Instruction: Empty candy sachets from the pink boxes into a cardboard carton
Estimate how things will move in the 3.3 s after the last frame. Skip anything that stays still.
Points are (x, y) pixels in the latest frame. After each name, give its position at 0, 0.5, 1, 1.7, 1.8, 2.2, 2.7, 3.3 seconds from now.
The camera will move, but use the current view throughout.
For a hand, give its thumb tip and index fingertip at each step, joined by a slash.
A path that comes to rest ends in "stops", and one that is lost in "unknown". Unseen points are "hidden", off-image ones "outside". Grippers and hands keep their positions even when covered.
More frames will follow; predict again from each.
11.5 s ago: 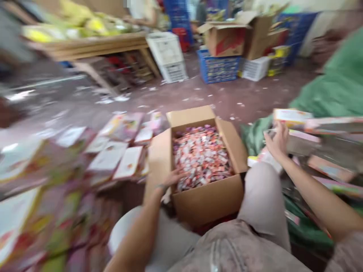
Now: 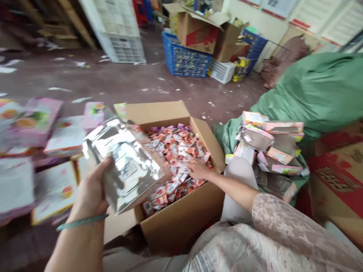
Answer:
peach-pink candy box with silver lining: (174, 162) (220, 164) (325, 155) (301, 141) (302, 140) (285, 127) hidden hidden
right hand: (189, 173)/(184, 167) (213, 176)/(222, 149) (303, 155)/(319, 157) (265, 141)/(277, 133) (268, 141)/(280, 132) unknown

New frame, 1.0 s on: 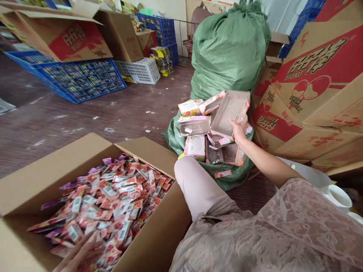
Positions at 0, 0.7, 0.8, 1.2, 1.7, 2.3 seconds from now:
peach-pink candy box with silver lining: (231, 114) (222, 109) (223, 107) (205, 103) hidden hidden
left hand: (95, 236)/(93, 234) (96, 251)/(91, 253) (99, 254)/(95, 257) outside outside outside
right hand: (228, 120)/(242, 114) (202, 123)/(210, 110) (206, 121)/(213, 107) unknown

